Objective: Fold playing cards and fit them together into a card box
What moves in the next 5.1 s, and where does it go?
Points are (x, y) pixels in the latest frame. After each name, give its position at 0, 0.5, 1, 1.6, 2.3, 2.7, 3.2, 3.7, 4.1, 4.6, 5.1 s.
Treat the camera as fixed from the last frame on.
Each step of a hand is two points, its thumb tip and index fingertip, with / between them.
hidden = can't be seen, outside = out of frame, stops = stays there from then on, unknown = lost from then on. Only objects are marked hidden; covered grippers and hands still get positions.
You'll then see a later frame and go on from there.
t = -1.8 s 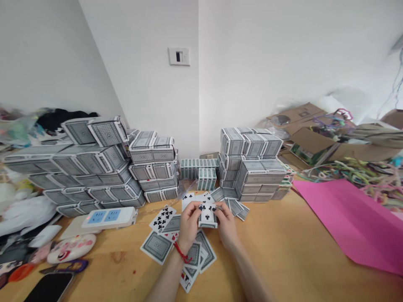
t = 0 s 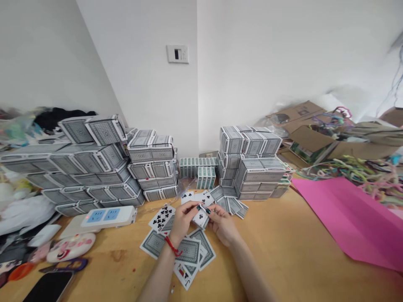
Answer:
right hand: (209, 212)/(210, 212) (207, 210)/(208, 210) (206, 211)/(207, 213) (205, 214)/(200, 221) (205, 211)/(200, 214) (205, 212)/(198, 210) (204, 214)/(197, 210) (211, 210)/(207, 208) stops

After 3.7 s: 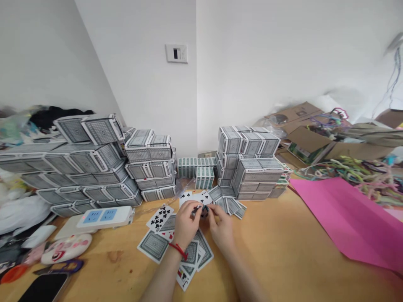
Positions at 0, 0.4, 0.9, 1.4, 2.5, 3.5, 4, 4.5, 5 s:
folded playing cards: (203, 211) (202, 211) (203, 211) (204, 212) (203, 215) (207, 222) (206, 219) (209, 221) (206, 218)
right hand: (210, 211)/(205, 209) (210, 212)/(204, 208) (212, 215)/(205, 208) (211, 212)/(206, 210) (205, 213)/(205, 215) (208, 212)/(208, 214) (209, 210)/(211, 215) (213, 205)/(209, 210) (212, 206)/(209, 210)

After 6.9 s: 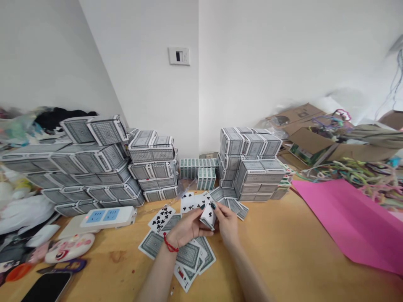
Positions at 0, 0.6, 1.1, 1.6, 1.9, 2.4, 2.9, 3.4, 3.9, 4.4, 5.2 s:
folded playing cards: (208, 216) (206, 215) (219, 204) (213, 208) (208, 205) (210, 209) (208, 210) (207, 211) (207, 210) (211, 211) (211, 209)
left hand: (204, 211)/(210, 213) (199, 208)/(208, 213) (193, 202)/(202, 202) (209, 220)/(208, 219) (207, 217)/(207, 215) (206, 222)/(209, 223) (204, 223)/(206, 225) (203, 222)/(204, 225) (205, 222)/(208, 224) (210, 224)/(210, 217) (214, 223)/(209, 201)
right hand: (215, 207)/(211, 204) (216, 208)/(213, 205) (226, 203)/(224, 203) (217, 206)/(219, 210) (210, 212)/(215, 213) (216, 207)/(219, 212) (212, 208)/(217, 213) (210, 209)/(216, 215) (209, 210)/(213, 216) (212, 208)/(215, 204) (211, 209)/(210, 207)

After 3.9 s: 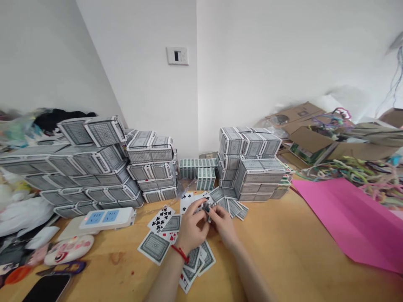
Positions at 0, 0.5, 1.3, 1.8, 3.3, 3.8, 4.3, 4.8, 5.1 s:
left hand: (204, 222)/(208, 224) (210, 224)/(210, 217) (214, 223)/(209, 201) (202, 207)/(204, 200) (205, 221)/(208, 200) (203, 220)/(206, 201) (202, 221)/(208, 202) (200, 215)/(202, 197) (199, 215)/(203, 197)
right hand: (209, 210)/(212, 217) (211, 209)/(214, 204) (211, 209)/(209, 207) (206, 217)/(209, 200) (214, 208)/(212, 197) (212, 208)/(207, 209) (212, 209)/(207, 216) (208, 214)/(205, 205) (207, 214)/(204, 205)

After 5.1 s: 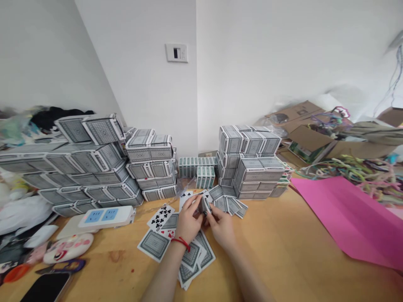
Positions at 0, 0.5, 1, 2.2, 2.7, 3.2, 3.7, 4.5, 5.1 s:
folded playing cards: (205, 205) (206, 205) (204, 205) (203, 209) (208, 214) (209, 214) (209, 215) (212, 215) (207, 216)
left hand: (199, 214)/(202, 196) (199, 215)/(204, 197) (199, 214)/(203, 197) (200, 206)/(201, 209) (205, 210)/(203, 217) (205, 210)/(205, 217) (203, 210)/(206, 218) (206, 207)/(206, 222) (203, 206)/(201, 223)
right hand: (207, 213)/(204, 204) (211, 207)/(204, 208) (208, 209)/(205, 203) (208, 209)/(207, 213) (212, 205)/(209, 217) (214, 205)/(212, 217) (216, 205)/(215, 222) (218, 203)/(216, 223) (214, 205)/(212, 229)

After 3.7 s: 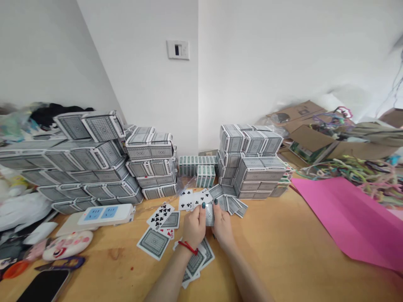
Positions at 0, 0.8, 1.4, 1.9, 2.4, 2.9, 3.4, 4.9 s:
folded playing cards: (209, 214) (212, 214) (207, 214) (210, 213) (208, 214) (209, 213) (204, 204) (203, 208)
left hand: (203, 209)/(205, 217) (206, 206)/(206, 221) (203, 205)/(201, 221) (205, 205)/(206, 218) (203, 206)/(202, 221) (205, 207)/(201, 223) (192, 201)/(196, 214) (174, 200)/(176, 198)
right hand: (216, 204)/(215, 221) (218, 202)/(216, 222) (214, 204)/(212, 228) (216, 203)/(214, 223) (214, 205)/(212, 225) (216, 203)/(213, 224) (209, 207)/(211, 218) (208, 209)/(205, 208)

